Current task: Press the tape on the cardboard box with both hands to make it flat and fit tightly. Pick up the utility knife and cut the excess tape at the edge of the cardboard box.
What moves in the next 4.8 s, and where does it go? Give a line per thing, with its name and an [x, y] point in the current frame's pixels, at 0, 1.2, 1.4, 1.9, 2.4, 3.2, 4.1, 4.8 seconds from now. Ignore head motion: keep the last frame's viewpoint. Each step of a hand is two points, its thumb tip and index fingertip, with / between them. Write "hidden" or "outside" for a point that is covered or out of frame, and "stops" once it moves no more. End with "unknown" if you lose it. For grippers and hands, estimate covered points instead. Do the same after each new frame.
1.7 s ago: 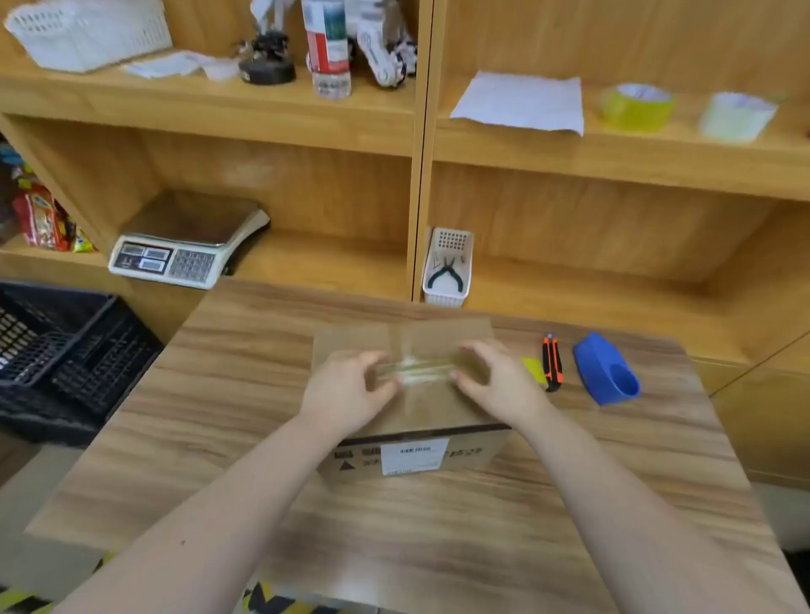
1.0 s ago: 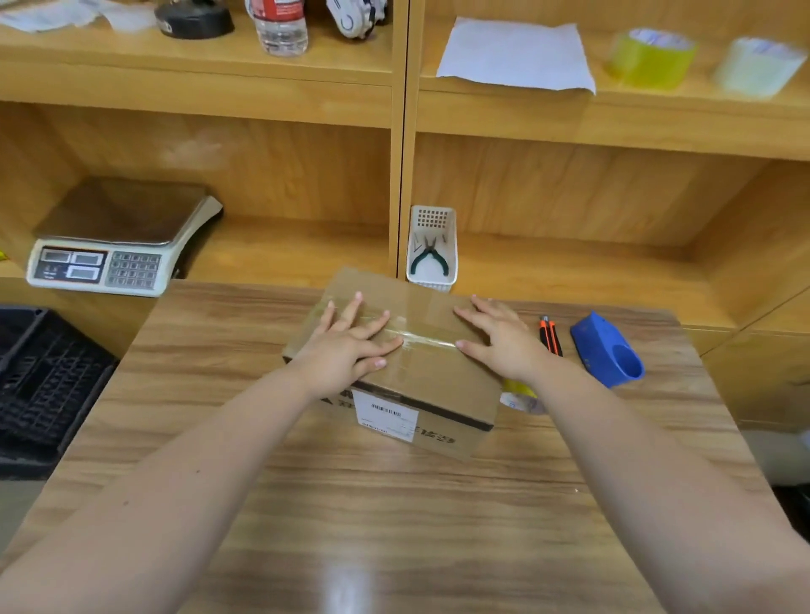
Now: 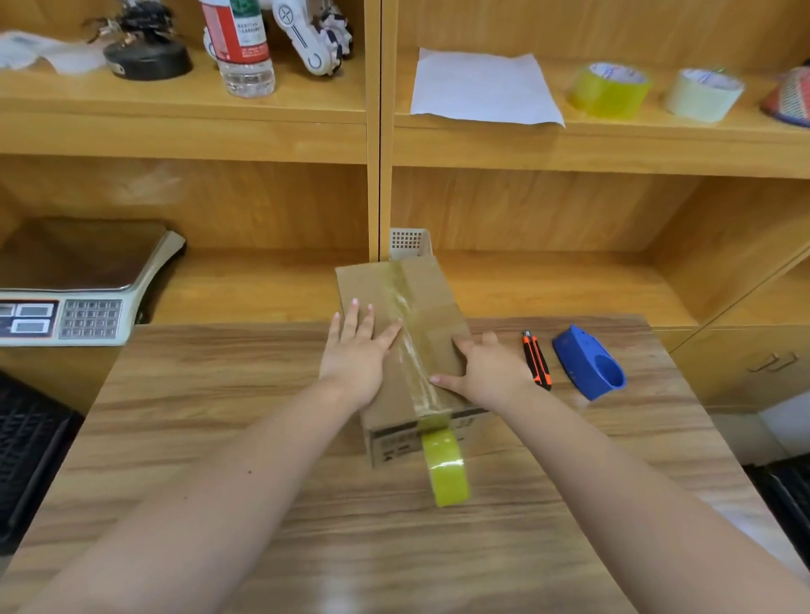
yellow tape roll: [445, 468] [425, 474] [425, 474] [425, 474] [429, 475] [429, 499] [433, 506] [427, 501]
orange and black utility knife: [535, 360] [535, 360] [534, 396] [548, 375] [510, 434] [502, 483] [489, 483] [522, 472]
left hand: [390, 347]/[398, 314] [423, 361]/[415, 329] [424, 362]/[416, 331] [401, 390]/[407, 366] [432, 465]/[428, 481] [428, 488]/[424, 488] [431, 494]/[421, 498] [426, 495]/[411, 494]
right hand: [428, 377]/[455, 343] [528, 425]/[548, 418] [524, 423]/[548, 416] [538, 394]/[527, 368] [517, 427]/[500, 414] [489, 461]/[529, 451] [481, 458]/[517, 445] [508, 458]/[546, 446]

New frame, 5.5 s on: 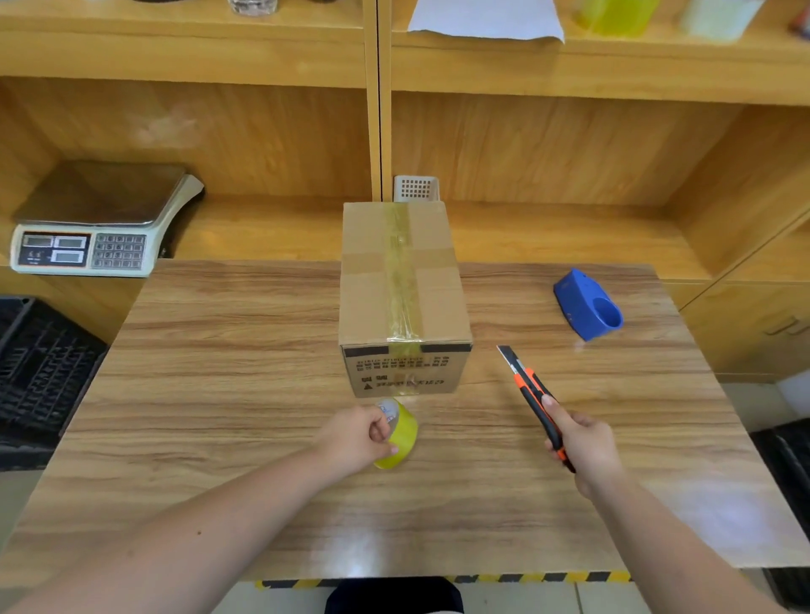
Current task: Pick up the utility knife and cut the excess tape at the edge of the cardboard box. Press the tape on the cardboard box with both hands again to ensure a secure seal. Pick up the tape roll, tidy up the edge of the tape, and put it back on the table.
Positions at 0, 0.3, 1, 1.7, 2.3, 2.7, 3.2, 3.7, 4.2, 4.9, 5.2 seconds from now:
yellow tape roll: [394, 433] [385, 439] [373, 438] [370, 439] [370, 439] [370, 439] [370, 439] [370, 439] [370, 439] [377, 426] [381, 415]
orange and black utility knife: [538, 405] [519, 423] [480, 443] stops
left hand: [396, 453]/[385, 442] [383, 456]/[377, 449] [376, 463]/[378, 454] [345, 310]/[336, 254] [408, 345]/[400, 296] [403, 351]/[400, 295] [406, 347]/[404, 294] [388, 347]/[403, 289] [387, 389]/[393, 369] [395, 447]/[386, 442] [389, 423]/[378, 416]
right hand: [542, 397]/[547, 427] [523, 418]/[527, 448] [486, 436]/[495, 466] [460, 317]/[458, 288] [413, 349]/[411, 310] [421, 356]/[412, 308] [426, 360]/[414, 314] [424, 345]/[409, 298] [419, 391]/[417, 368] [394, 448]/[399, 416] [394, 416]/[392, 392]

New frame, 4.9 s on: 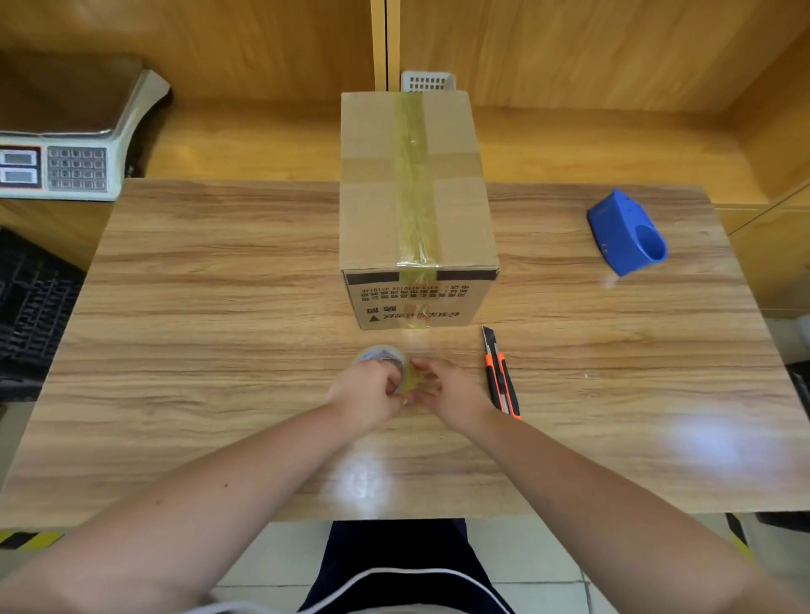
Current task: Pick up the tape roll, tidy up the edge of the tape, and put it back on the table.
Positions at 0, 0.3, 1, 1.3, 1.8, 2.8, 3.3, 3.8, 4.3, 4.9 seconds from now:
yellow tape roll: [386, 371] [392, 361] [396, 179] outside outside hidden hidden hidden hidden hidden
left hand: [407, 394]/[397, 388] [401, 370]/[388, 362] [388, 155]/[369, 147] outside unknown
right hand: [405, 394]/[410, 359] [406, 362]/[403, 335] [398, 115]/[400, 119] outside unknown

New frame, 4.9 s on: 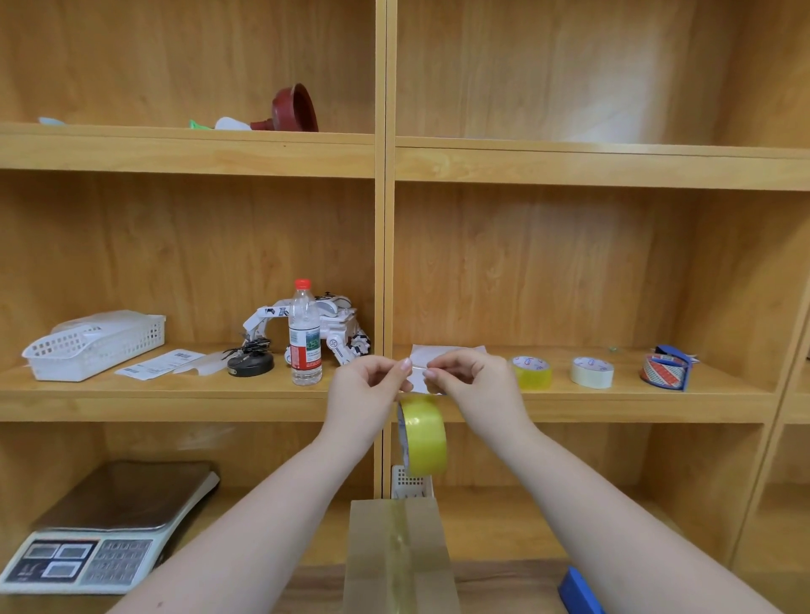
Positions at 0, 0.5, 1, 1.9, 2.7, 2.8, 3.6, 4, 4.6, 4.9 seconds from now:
yellow tape roll: [421, 434] [416, 434] [415, 448] [409, 434] [417, 413] [416, 412] [431, 470] [511, 515] [671, 585] [682, 608]
left hand: [405, 359]/[412, 376] [414, 372]/[414, 357] [414, 372]/[419, 384] [414, 386]/[404, 378] [428, 413]/[408, 376] [426, 414]/[406, 376] [433, 496]/[436, 449] [509, 542]/[532, 502] outside/[660, 544] outside/[672, 572]
right hand: [426, 373]/[426, 370] [423, 372]/[425, 379] [426, 376]/[428, 380] [417, 372]/[420, 376] [425, 371]/[431, 377] [423, 375]/[429, 381] [457, 468]/[450, 446] [503, 550]/[525, 483] [669, 610]/[670, 549] outside/[677, 567]

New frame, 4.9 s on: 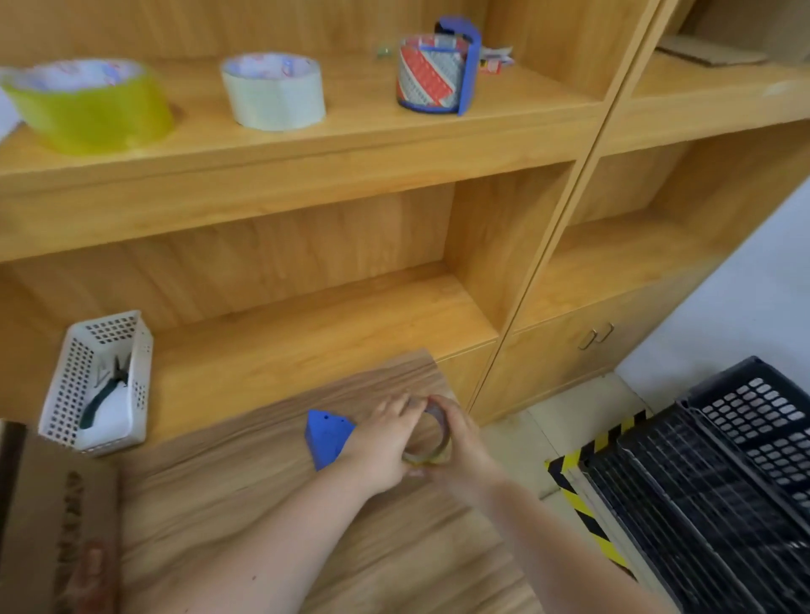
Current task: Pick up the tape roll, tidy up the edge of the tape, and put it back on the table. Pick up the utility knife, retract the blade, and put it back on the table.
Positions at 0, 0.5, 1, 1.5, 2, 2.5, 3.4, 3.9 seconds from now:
orange and black utility knife: outside outside outside outside outside outside [246, 535] [278, 484]
left hand: [419, 462]/[424, 390] [408, 449]/[424, 389] [265, 555]/[280, 480] outside outside outside [226, 514]/[236, 500] [266, 456]/[266, 465]
right hand: [407, 467]/[423, 392] [417, 454]/[433, 390] [302, 570]/[325, 482] outside outside outside [240, 564]/[233, 529] [267, 528]/[291, 505]

